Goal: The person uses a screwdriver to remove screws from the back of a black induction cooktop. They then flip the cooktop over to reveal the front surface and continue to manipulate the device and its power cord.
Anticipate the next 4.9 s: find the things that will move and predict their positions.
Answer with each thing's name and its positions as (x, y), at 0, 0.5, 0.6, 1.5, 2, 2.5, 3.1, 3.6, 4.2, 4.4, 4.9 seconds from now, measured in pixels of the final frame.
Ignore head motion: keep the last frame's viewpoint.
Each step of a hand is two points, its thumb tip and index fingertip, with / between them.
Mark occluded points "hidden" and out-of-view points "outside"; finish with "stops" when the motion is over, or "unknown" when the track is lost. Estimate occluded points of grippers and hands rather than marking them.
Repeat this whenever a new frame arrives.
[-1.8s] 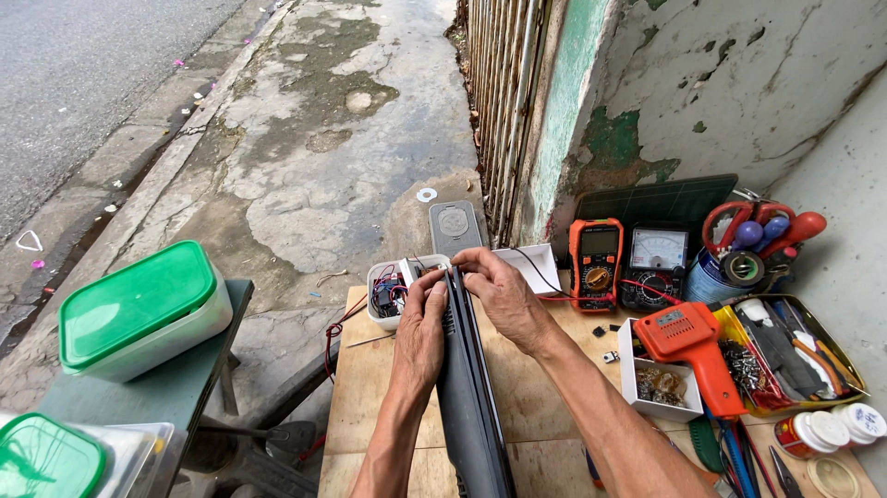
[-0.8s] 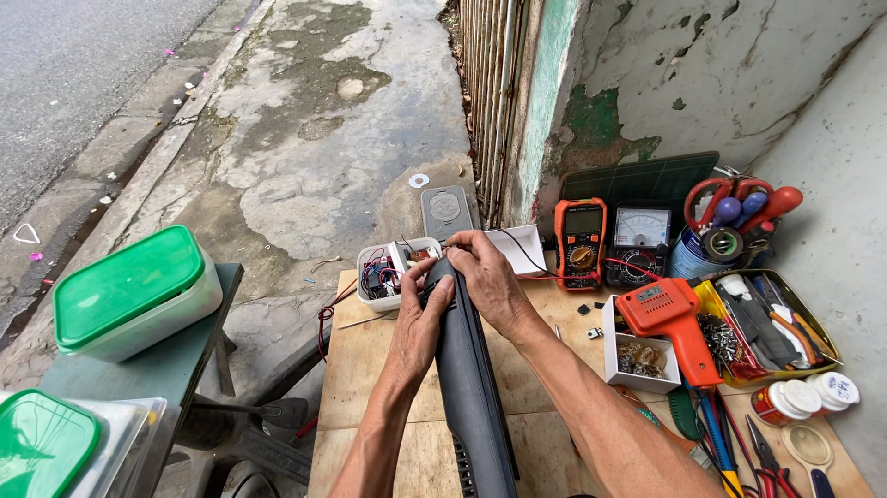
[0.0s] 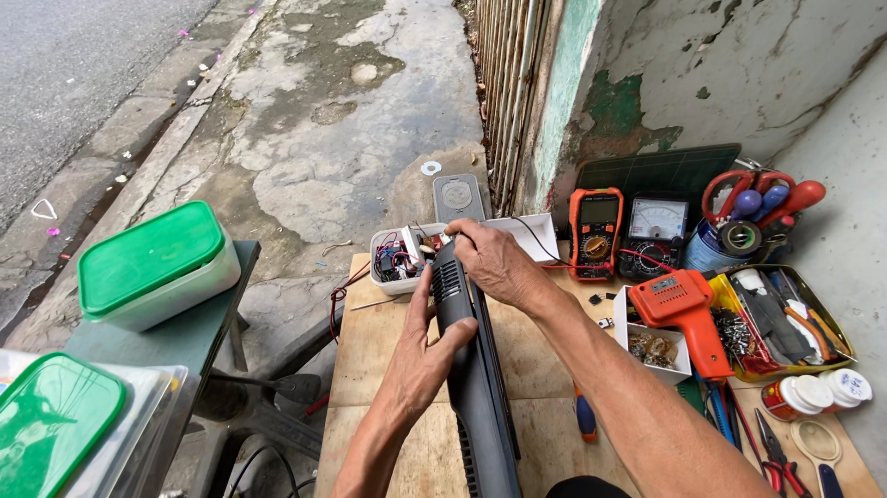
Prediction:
black Povena induction cooktop: (475, 376) (477, 390) (484, 399) (459, 412) (429, 424) (457, 414) (457, 412) (467, 388) (471, 385) (480, 377) (467, 389)
left hand: (467, 321)/(428, 265) (467, 333)/(440, 279) (466, 333)/(443, 281) (447, 373)/(421, 322) (347, 399)/(340, 360) (369, 416)/(377, 410) (384, 411)/(382, 396) (404, 384)/(383, 364) outside outside outside
right hand: (462, 240)/(448, 235) (464, 238)/(452, 244) (474, 235)/(459, 230) (452, 342)/(466, 299) (502, 428)/(504, 423) (548, 406)/(544, 402) (537, 381)/(538, 378) (538, 359)/(545, 362) (554, 359)/(556, 358) (562, 358)/(566, 357) (553, 374)/(554, 371)

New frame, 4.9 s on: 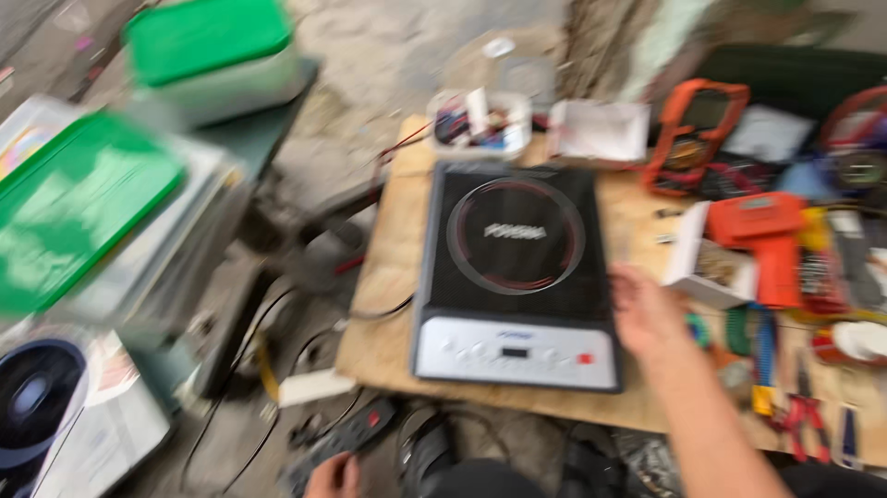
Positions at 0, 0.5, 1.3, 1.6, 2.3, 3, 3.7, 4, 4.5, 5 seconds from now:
black Povena induction cooktop: (516, 270) (532, 254) (530, 234) (526, 232) (522, 252) (530, 259) (529, 264) (536, 261) (550, 243) (566, 236)
left hand: (355, 455)/(350, 446) (651, 233)/(646, 233) (605, 175)/(592, 162) (608, 173)/(599, 163) (427, 271)/(422, 285) (442, 273)/(423, 285) (427, 273)/(442, 298) (458, 262)/(428, 264) (460, 231)/(433, 229) (640, 161)/(554, 153)
right hand: (613, 269)/(614, 267) (624, 264)/(615, 263) (636, 250)/(610, 248) (617, 262)/(615, 249) (636, 245)/(612, 239) (637, 243)/(613, 246) (620, 265)/(599, 263) (612, 265)/(622, 268) (625, 264)/(612, 259) (577, 281)/(635, 247)

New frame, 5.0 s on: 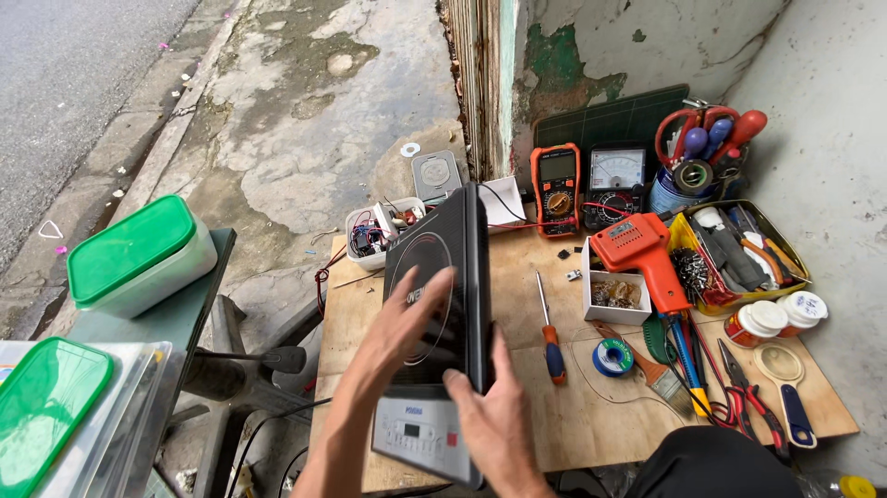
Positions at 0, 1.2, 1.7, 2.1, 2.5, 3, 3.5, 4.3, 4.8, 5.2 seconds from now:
black Povena induction cooktop: (432, 336) (391, 310) (402, 291) (408, 296) (422, 293) (453, 285) (442, 301) (444, 298) (436, 298) (433, 292)
screwdriver with orange and blue handle: (549, 328) (563, 313) (517, 256) (512, 255) (525, 259) (499, 255) (506, 249) (510, 258) (496, 246) (488, 245)
left hand: (448, 273)/(415, 266) (384, 250)/(386, 214) (399, 215)/(396, 207) (410, 225)/(405, 214) (428, 235)/(420, 219) (456, 253)/(443, 231) (474, 228)/(471, 199) (489, 243)/(482, 224) (467, 243)/(463, 222) (460, 233)/(459, 218)
right hand: (450, 373)/(503, 324) (582, 332)/(579, 320) (554, 269)/(537, 261) (541, 263)/(526, 258) (526, 273)/(532, 268) (494, 259)/(508, 268) (507, 256)/(514, 265) (517, 260)/(510, 268) (500, 246)/(507, 253) (495, 245)/(496, 258)

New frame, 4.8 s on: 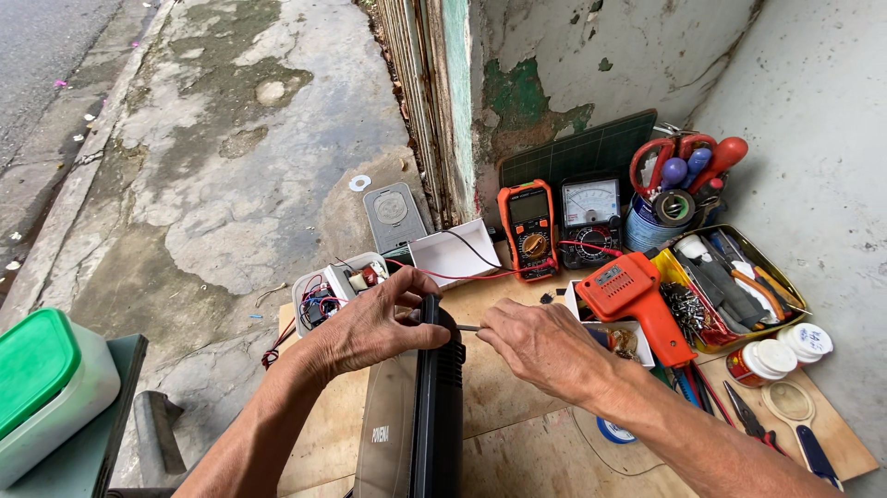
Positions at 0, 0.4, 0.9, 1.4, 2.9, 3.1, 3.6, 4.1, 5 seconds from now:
black Povena induction cooktop: (416, 412) (411, 408) (415, 411) (420, 414) (422, 421) (424, 423) (432, 441) (451, 457) (447, 461)
screwdriver with orange and blue handle: (480, 329) (471, 330) (480, 332) (482, 337) (569, 374) stops
left hand: (446, 337)/(436, 301) (435, 328)/(430, 298) (435, 332)/(432, 300) (444, 346)/(427, 300) (434, 346)/(445, 310) (436, 346)/(446, 309) (476, 326)/(470, 294) (375, 359)/(357, 341) outside
right hand: (485, 328)/(493, 336) (479, 328)/(482, 344) (483, 336)/(492, 335) (482, 338)/(484, 342) (514, 438)/(484, 408) (528, 390)/(529, 350) (507, 428)/(479, 376) (522, 416)/(538, 367) (542, 465)/(542, 425)

